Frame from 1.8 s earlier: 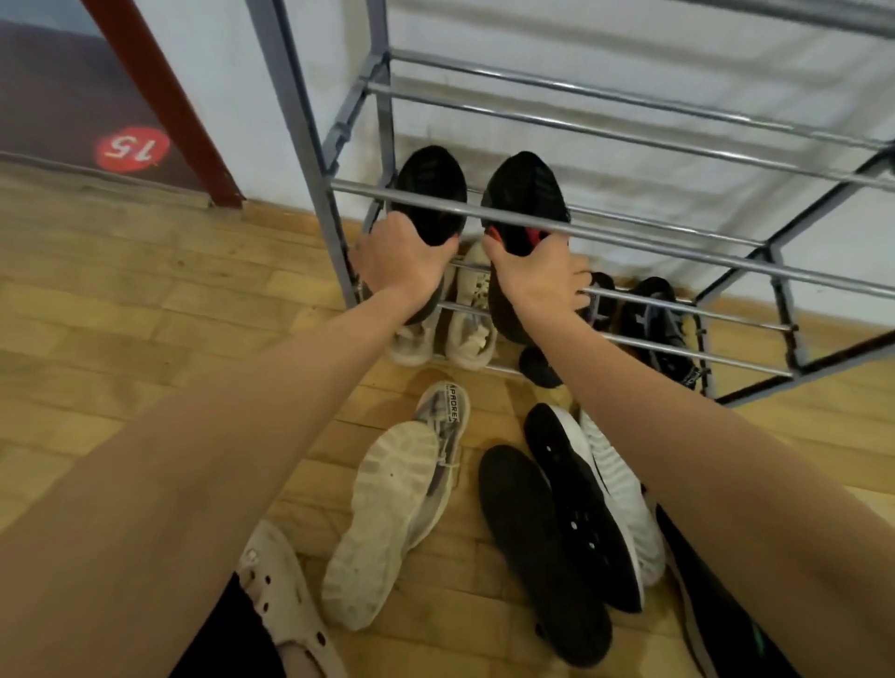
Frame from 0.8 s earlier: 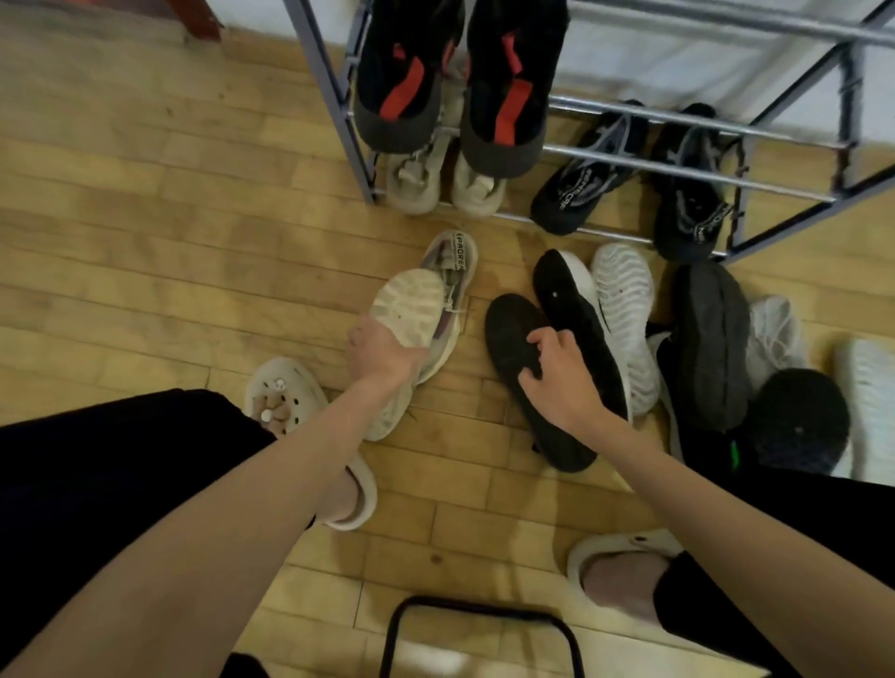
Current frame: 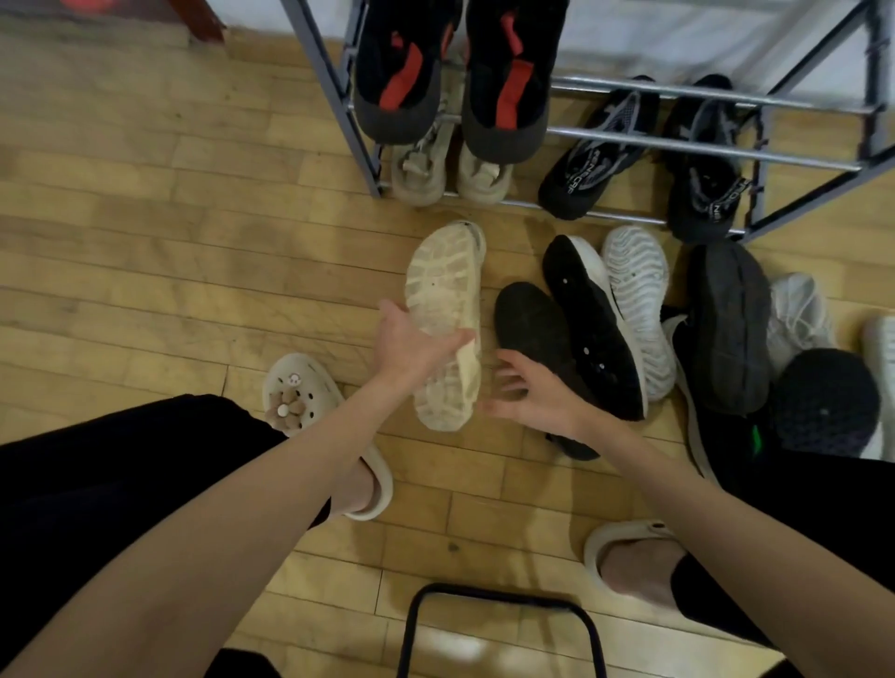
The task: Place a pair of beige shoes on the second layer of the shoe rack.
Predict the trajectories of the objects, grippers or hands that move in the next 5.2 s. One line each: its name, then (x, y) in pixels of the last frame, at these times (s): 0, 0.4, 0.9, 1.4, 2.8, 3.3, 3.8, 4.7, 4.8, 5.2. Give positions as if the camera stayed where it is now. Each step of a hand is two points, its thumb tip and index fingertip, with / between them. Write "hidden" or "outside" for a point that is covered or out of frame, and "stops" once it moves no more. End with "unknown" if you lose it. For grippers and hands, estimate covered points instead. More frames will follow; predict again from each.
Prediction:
beige sneaker: (445, 326) (526, 294) (539, 310) (574, 292) (532, 353) (469, 360) (379, 364) (465, 349) (476, 359) (516, 362)
beige sneaker: (475, 245) (451, 294) (451, 286) (436, 302) (456, 373) (443, 425) (452, 371) (608, 342) (633, 349) (689, 364)
left hand: (476, 330)/(408, 305) (457, 299)/(425, 304) (466, 347)/(402, 308) (432, 226)/(377, 247) (471, 407)/(432, 398) (460, 370)/(462, 387) (379, 408)/(371, 390) (437, 429)/(460, 351) (448, 423)/(477, 345) (482, 339)/(517, 339)
right hand: (471, 407)/(491, 354) (526, 368)/(541, 328) (550, 385)/(551, 345) (581, 368)/(588, 308) (551, 421)/(556, 366) (484, 405)/(487, 364) (410, 438)/(482, 393) (590, 412)/(592, 355) (623, 415)/(604, 363) (744, 381)/(672, 357)

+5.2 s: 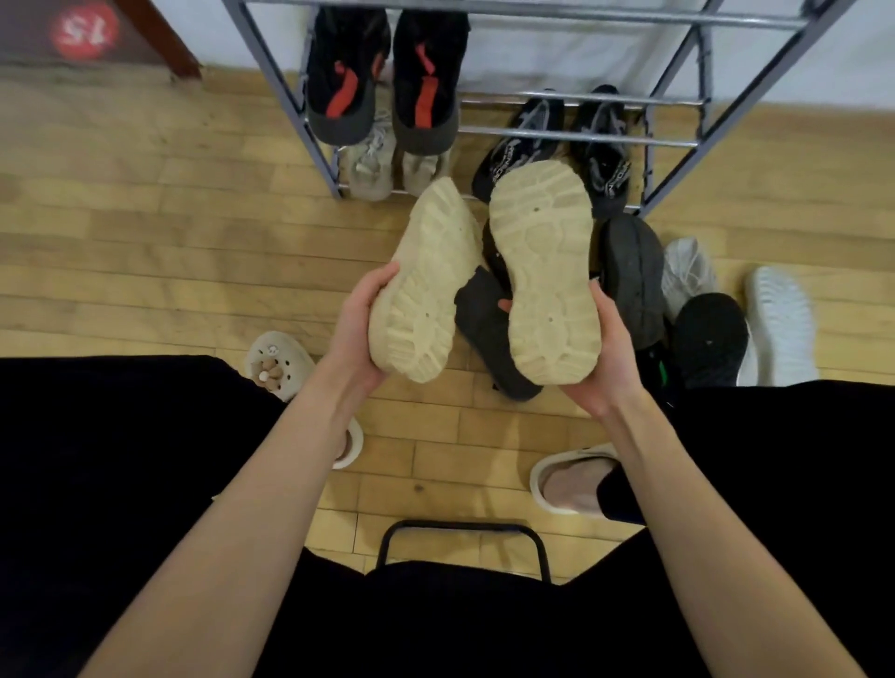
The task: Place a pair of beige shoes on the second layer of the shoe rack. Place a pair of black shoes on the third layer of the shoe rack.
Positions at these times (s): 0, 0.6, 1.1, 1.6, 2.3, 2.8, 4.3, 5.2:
beige sneaker: (424, 280) (435, 235) (512, 156) (557, 50) (553, 58) (546, 106) stops
beige sneaker: (545, 273) (586, 234) (669, 189) (667, 77) (641, 80) (635, 111) stops
black shoe with orange marks: (489, 333) (489, 333) (489, 333) (489, 333) (489, 333) (489, 333) (403, 306) (442, 307)
black and green sneaker: (526, 291) (526, 291) (526, 291) (526, 291) (526, 291) (526, 291) (489, 273) (498, 349)
left hand: (399, 266)/(430, 271) (467, 265)/(397, 242) (531, 181)/(472, 142) (578, 84)/(525, 64) (544, 99)/(526, 90) (499, 241)/(489, 223) (412, 307)/(416, 321) (422, 350)/(432, 333)
right hand: (589, 285)/(538, 273) (558, 274)/(620, 239) (628, 190)/(670, 188) (630, 90)/(692, 86) (635, 94)/(652, 110) (602, 266)/(615, 248) (495, 326)/(502, 308) (507, 377)/(498, 365)

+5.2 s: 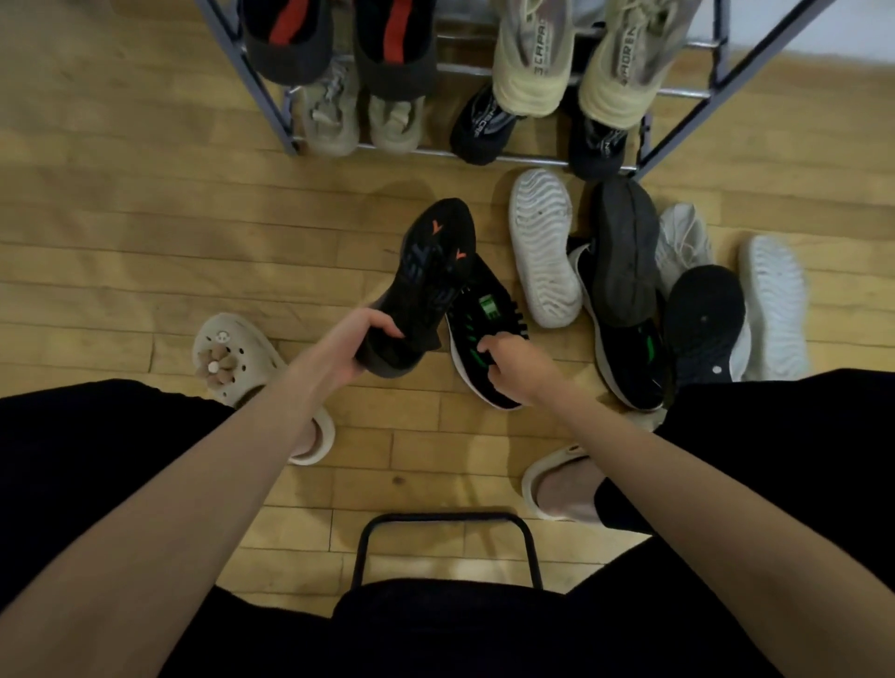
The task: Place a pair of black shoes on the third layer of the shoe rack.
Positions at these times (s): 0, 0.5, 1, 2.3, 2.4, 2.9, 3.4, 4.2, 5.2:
black shoe with orange marks: (422, 287) (512, 286) (530, 287) (525, 257) (528, 248) (525, 188) (443, 169) outside outside
black shoe with orange marks: (624, 252) (632, 244) (648, 258) (633, 287) (639, 287) (653, 224) (629, 194) (800, 50) outside
left hand: (400, 337)/(411, 316) (490, 343)/(501, 311) (538, 307)/(517, 294) (530, 335)/(473, 267) (531, 336)/(468, 267) (534, 327)/(442, 255) (390, 241)/(441, 235) outside outside
right hand: (495, 361)/(483, 347) (586, 304)/(638, 275) (606, 317)/(676, 295) (589, 359)/(685, 327) (591, 363)/(696, 337) (586, 343)/(719, 311) (691, 291)/(640, 258) (844, 156)/(813, 92) outside

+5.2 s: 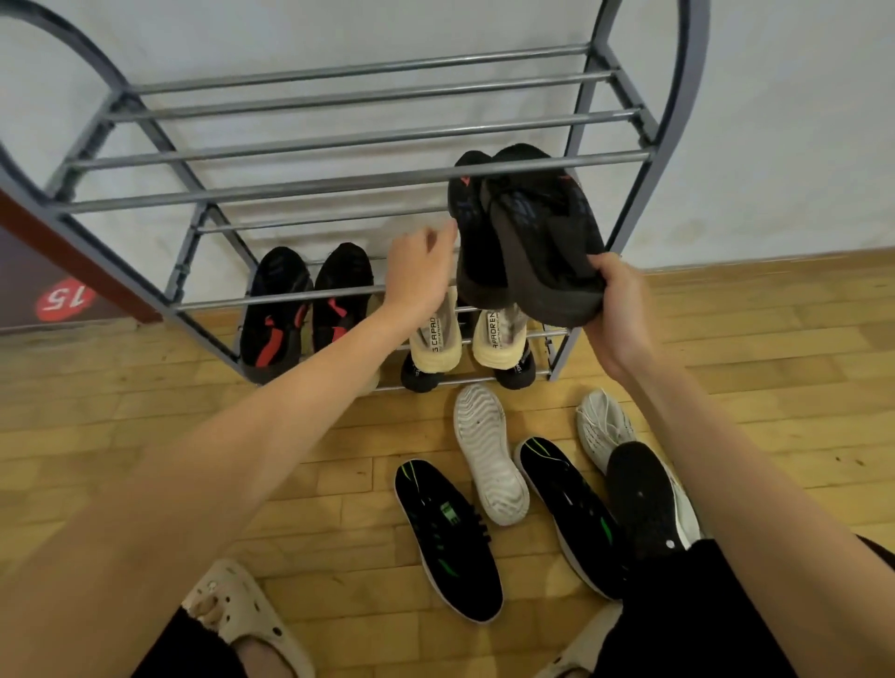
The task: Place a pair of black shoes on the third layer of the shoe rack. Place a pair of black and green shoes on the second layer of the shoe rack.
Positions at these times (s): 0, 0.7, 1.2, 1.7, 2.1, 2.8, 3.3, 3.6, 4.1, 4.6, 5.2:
black shoe with orange marks: (478, 231) (400, 226) (458, 218) (450, 232) stops
black shoe with orange marks: (545, 235) (483, 216) (536, 206) (537, 231) stops
black and green sneaker: (573, 514) (573, 514) (573, 514) (573, 514) (573, 514) (559, 489) (494, 459) (420, 465) (438, 470) (489, 488) (504, 499)
left hand: (449, 221)/(459, 249) (385, 245)/(395, 249) (446, 244)/(453, 244) (431, 294)/(432, 266) (511, 457)/(522, 449) (497, 507)/(499, 493) (421, 441)/(462, 481) (394, 462)/(423, 465) (424, 531)/(412, 496) (432, 514)/(414, 453) (413, 495)/(398, 466)
right hand: (582, 261)/(552, 266) (449, 289)/(481, 235) (503, 268)/(537, 222) (548, 406)/(559, 354) (607, 508)/(614, 492) (553, 525)/(591, 478) (511, 484)/(534, 442) (440, 467)/(461, 427) (438, 466)/(439, 461) (491, 496)/(497, 480) (510, 506)/(508, 486)

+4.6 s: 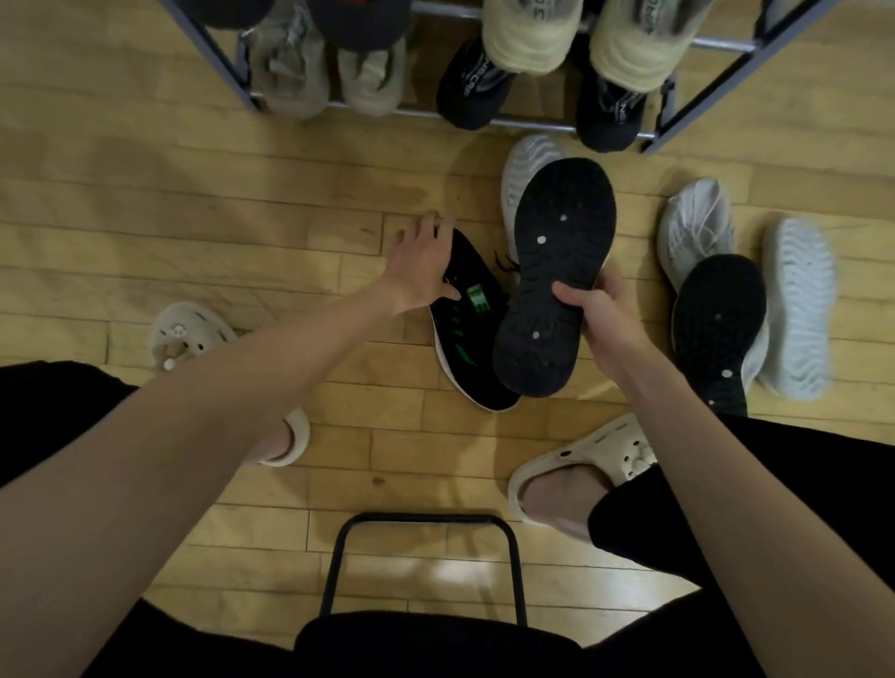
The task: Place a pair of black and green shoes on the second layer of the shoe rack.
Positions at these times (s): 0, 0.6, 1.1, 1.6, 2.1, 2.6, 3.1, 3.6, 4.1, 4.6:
black and green sneaker: (470, 319) (466, 314) (422, 264) (417, 273) (431, 279) (433, 263) (223, 269) hidden hidden outside
black and green sneaker: (554, 277) (575, 294) (554, 294) (527, 311) (577, 281) (626, 315) (636, 315) (692, 13) outside outside
left hand: (458, 297)/(446, 216) (444, 268)/(426, 227) (394, 325)/(407, 284) (397, 282)/(407, 287) (424, 370)/(432, 324) (380, 424)/(380, 307) (150, 274)/(283, 228) outside/(28, 63) outside outside
right hand: (553, 288)/(563, 269) (579, 304)/(578, 280) (557, 299)/(553, 277) (532, 310)/(526, 292) (574, 301)/(584, 260) (623, 341)/(631, 271) (703, 299)/(626, 199) outside outside outside

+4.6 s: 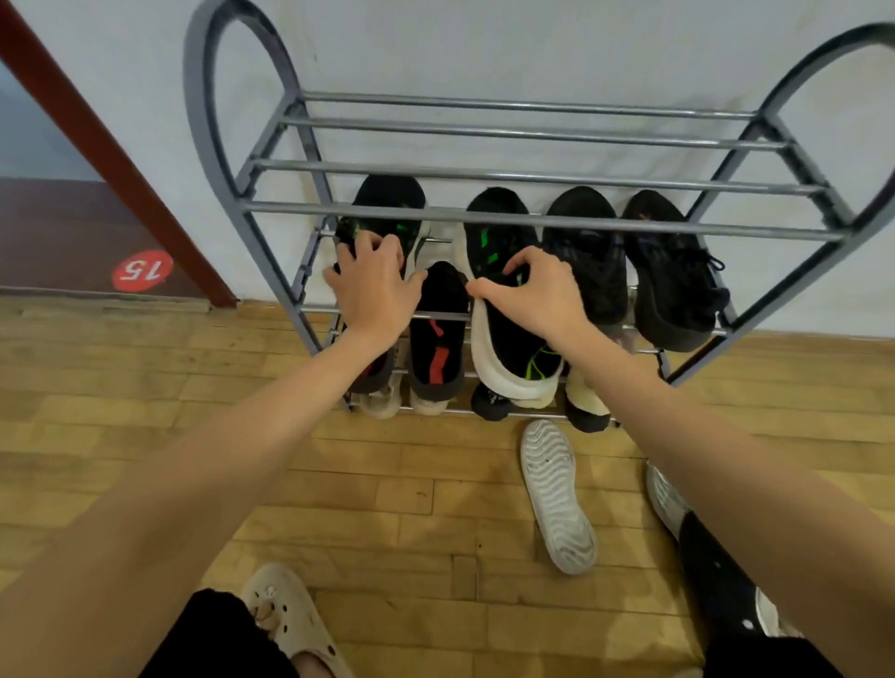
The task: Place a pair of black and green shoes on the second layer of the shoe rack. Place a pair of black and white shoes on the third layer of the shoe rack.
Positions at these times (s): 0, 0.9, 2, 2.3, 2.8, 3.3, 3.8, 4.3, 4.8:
black and green sneaker: (380, 245) (364, 262) stops
black and green sneaker: (506, 294) (462, 269) stops
white shoe with wavy sole: (558, 495) (558, 495) (546, 476) (544, 478) (513, 513) (510, 522) (516, 536) stops
white sneaker with black sole: (720, 576) (720, 576) (736, 594) (735, 590) (657, 539) (613, 557) stops
white sneaker with black sole: (667, 496) (667, 496) (667, 496) (667, 496) (667, 496) (667, 496) (687, 516) (705, 555) (705, 565)
left hand: (422, 270)/(397, 268) (413, 396)/(418, 380) (607, 545)/(554, 493) (604, 540)/(551, 487) (550, 590)/(512, 525) (545, 600)/(500, 535) (629, 599)/(572, 552) (638, 588)/(579, 568) (622, 571)/(579, 552)
right hand: (468, 278)/(503, 268) (518, 415)/(523, 386) (697, 611)/(703, 565) (709, 611)/(709, 557) (624, 555)/(668, 521) (585, 565)/(624, 528) (696, 592)/(737, 551) (729, 605)/(688, 586) (700, 594)/(685, 580)

